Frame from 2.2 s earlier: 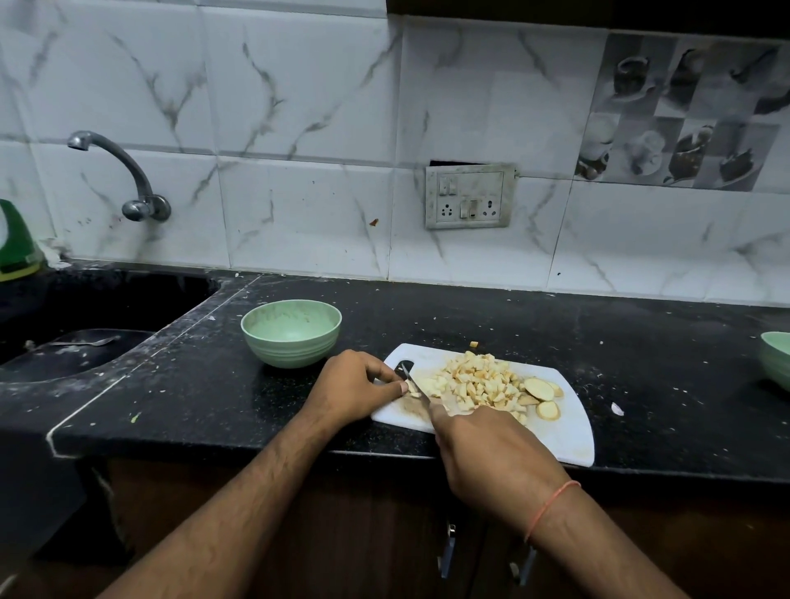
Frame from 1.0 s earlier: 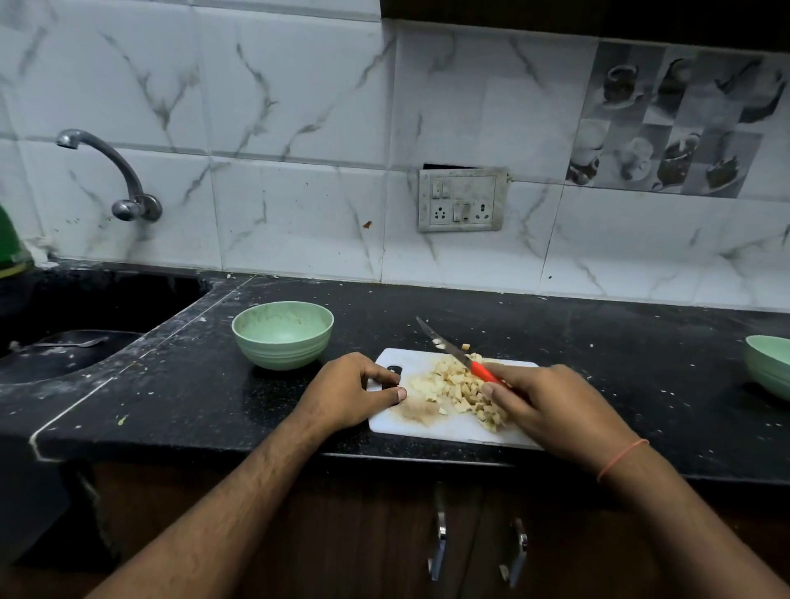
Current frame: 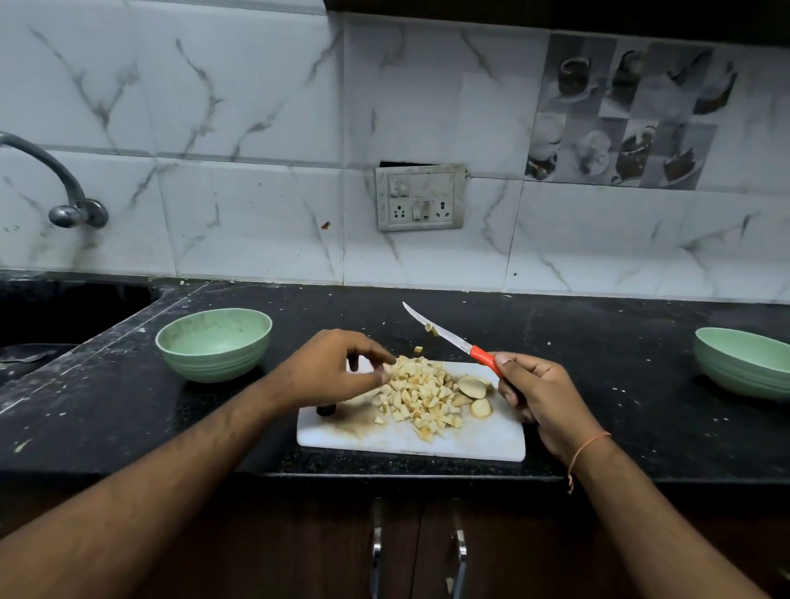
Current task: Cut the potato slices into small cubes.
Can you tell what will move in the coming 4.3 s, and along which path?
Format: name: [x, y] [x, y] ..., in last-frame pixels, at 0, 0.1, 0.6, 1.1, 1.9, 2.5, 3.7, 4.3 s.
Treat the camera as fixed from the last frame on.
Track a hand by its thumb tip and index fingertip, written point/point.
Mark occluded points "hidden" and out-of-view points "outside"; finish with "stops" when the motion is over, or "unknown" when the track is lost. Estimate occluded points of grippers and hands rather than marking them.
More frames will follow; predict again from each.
knife with orange-red handle: [468, 348] [469, 347] [474, 344] [489, 328] [479, 338] [494, 397] [503, 400] [508, 361]
large oval potato slice: [472, 388] [472, 388] [472, 388] [477, 387] [369, 342] [367, 354] [355, 343] [349, 341]
left hand: [389, 374]/[396, 363] [363, 385]/[376, 377] [405, 360]/[412, 356] [470, 384]/[474, 365] [366, 348]/[368, 347] [361, 360]/[361, 358] [354, 344]/[354, 345] [346, 341]/[348, 341]
right hand: [500, 357]/[483, 361] [502, 356]/[485, 359] [505, 356]/[488, 357] [517, 349]/[499, 345] [502, 356]/[489, 350] [517, 414]/[506, 389] [536, 402]/[520, 394] [529, 388]/[522, 359]

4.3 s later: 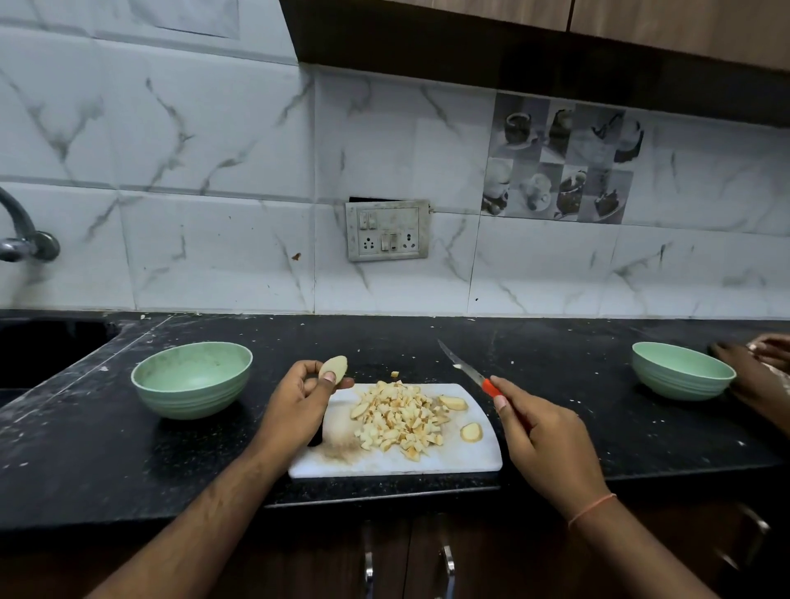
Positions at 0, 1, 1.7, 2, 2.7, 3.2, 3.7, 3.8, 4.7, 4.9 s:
knife with orange-red handle: [481, 380] [479, 410] [411, 423] [373, 451] [388, 427] [366, 441] [367, 436] [362, 437] [360, 435] [351, 428]
large oval potato slice: [333, 369] [335, 370] [326, 378] [333, 391] [333, 419] stops
left hand: [330, 370]/[331, 370] [330, 370]/[333, 372] [324, 376]/[321, 363] [327, 383]/[330, 377] [323, 424]/[331, 400] [340, 424]/[342, 390] [343, 428]/[338, 404] [341, 428]/[336, 405] [337, 428]/[336, 413] [337, 430]/[336, 416]
right hand: [501, 404]/[493, 378] [493, 416]/[485, 396] [427, 447]/[415, 417] [385, 473]/[377, 427] [400, 432]/[400, 413] [373, 446]/[374, 413] [369, 447]/[375, 405] [365, 447]/[370, 407] [366, 444]/[364, 401] [359, 440]/[356, 402]

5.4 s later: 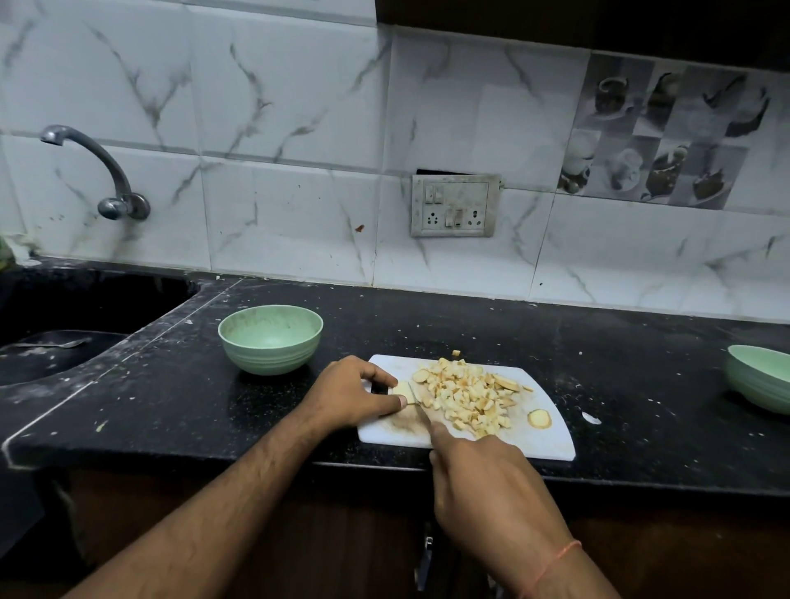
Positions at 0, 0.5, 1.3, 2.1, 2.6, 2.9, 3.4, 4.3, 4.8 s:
knife with orange-red handle: [428, 424] [413, 399] [410, 402] [416, 410] [415, 422] [442, 426] [451, 423] [449, 421] [442, 417]
left hand: [405, 402]/[396, 388] [400, 400]/[395, 390] [396, 397]/[395, 387] [396, 397]/[395, 389] [396, 399]/[385, 387] [398, 396]/[390, 380] [398, 396]/[417, 366] [410, 389]/[414, 378] [408, 390]/[409, 377]
right hand: [436, 441]/[429, 388] [421, 415]/[416, 390] [421, 418]/[414, 387] [424, 419]/[419, 383] [423, 442]/[417, 393] [450, 445]/[443, 395] [458, 439]/[455, 397] [453, 442]/[453, 398] [447, 433]/[446, 393]

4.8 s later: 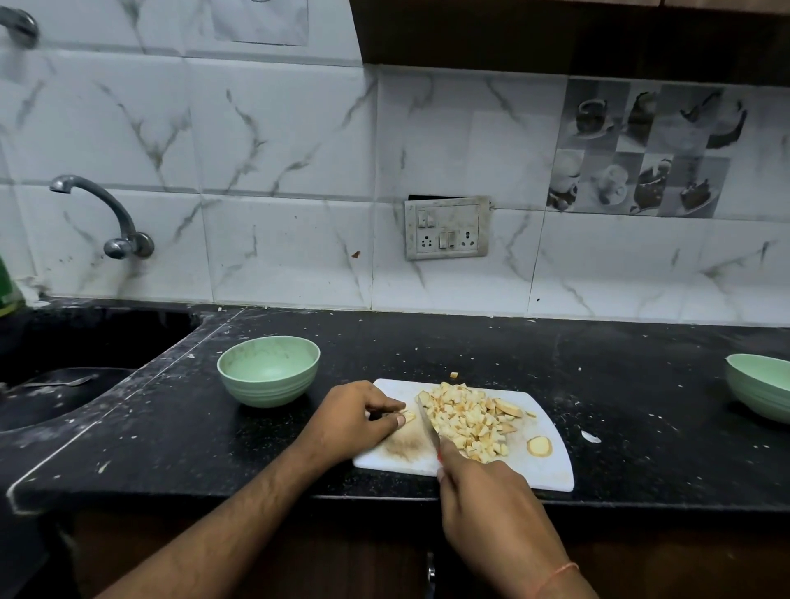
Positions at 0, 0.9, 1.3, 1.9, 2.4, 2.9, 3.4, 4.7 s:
knife with orange-red handle: [437, 443] [416, 426] [421, 438] [414, 433] [427, 442] [419, 434] [421, 442] [444, 435]
left hand: [404, 416]/[406, 403] [403, 413]/[403, 409] [402, 412]/[402, 408] [391, 421]/[394, 414] [394, 419]/[394, 415] [395, 417]/[394, 409] [394, 418]/[394, 413] [387, 416]/[388, 411]
right hand: [442, 460]/[441, 418] [423, 447]/[419, 405] [435, 465]/[423, 412] [423, 440]/[416, 406] [441, 461]/[431, 416] [423, 442]/[419, 410] [436, 461]/[426, 424] [456, 454]/[442, 414]

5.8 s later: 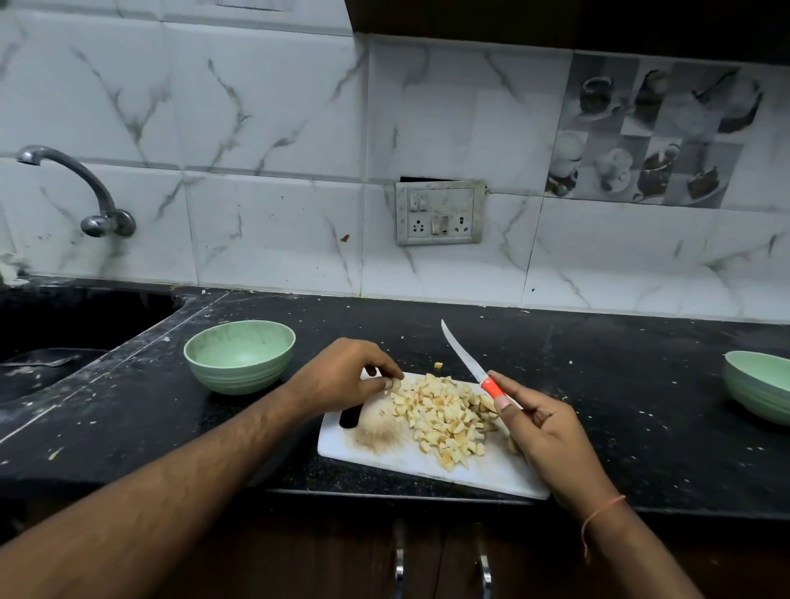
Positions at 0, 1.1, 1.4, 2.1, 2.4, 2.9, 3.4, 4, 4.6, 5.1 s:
knife with orange-red handle: [483, 378] [409, 433] [407, 428] [382, 420] [385, 434] [391, 426] [381, 429] [381, 433] [399, 435] [407, 438]
small potato slice: [393, 384] [364, 382] [371, 404] [373, 406] [371, 410] [369, 408] [370, 407] [370, 410] [382, 418] [382, 417]
left hand: [392, 381]/[403, 377] [357, 377]/[361, 381] [370, 392]/[376, 404] [375, 407]/[376, 399] [377, 406]/[378, 398] [361, 403]/[374, 401] [360, 406]/[372, 397] [370, 406]/[375, 387] [369, 404]/[376, 371] [363, 408]/[383, 401]
right hand: [502, 400]/[493, 372] [419, 444]/[416, 412] [409, 439]/[410, 426] [388, 436]/[386, 426] [394, 457]/[388, 414] [395, 434]/[392, 414] [387, 440]/[386, 441] [393, 474]/[388, 409] [405, 450]/[401, 410] [413, 452]/[408, 443]

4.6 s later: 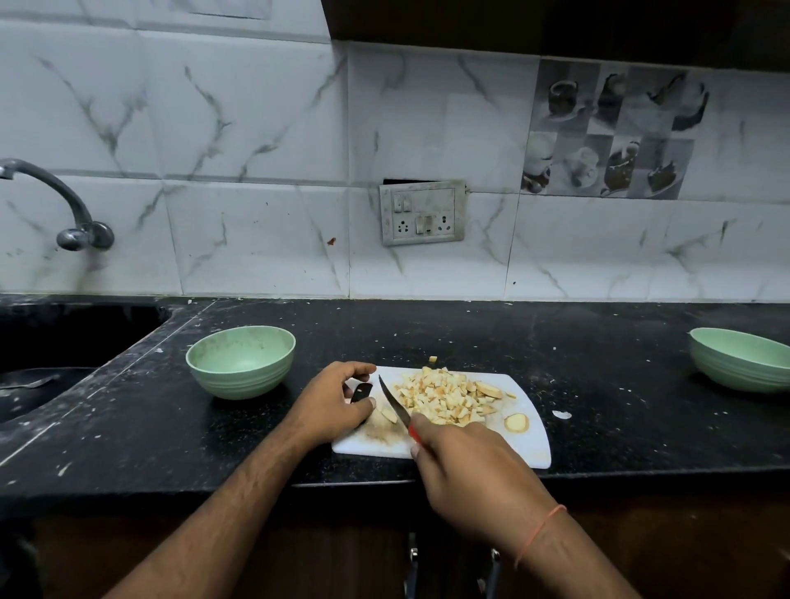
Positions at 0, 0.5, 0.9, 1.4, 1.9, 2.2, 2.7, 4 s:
knife with orange-red handle: [409, 422] [416, 426] [413, 432] [422, 425] [423, 429] [416, 430] [423, 423] [432, 392]
left hand: [372, 399]/[377, 367] [367, 403]/[385, 395] [371, 402]/[375, 399] [371, 403]/[376, 403] [383, 403]/[386, 403] [376, 400]/[388, 396] [367, 401]/[383, 393] [382, 410]/[413, 397]
right hand: [416, 435]/[408, 400] [424, 438]/[417, 431] [429, 442]/[416, 426] [442, 433]/[427, 438] [431, 438]/[429, 410] [425, 436]/[421, 408] [433, 429]/[426, 406] [454, 406]/[438, 387]

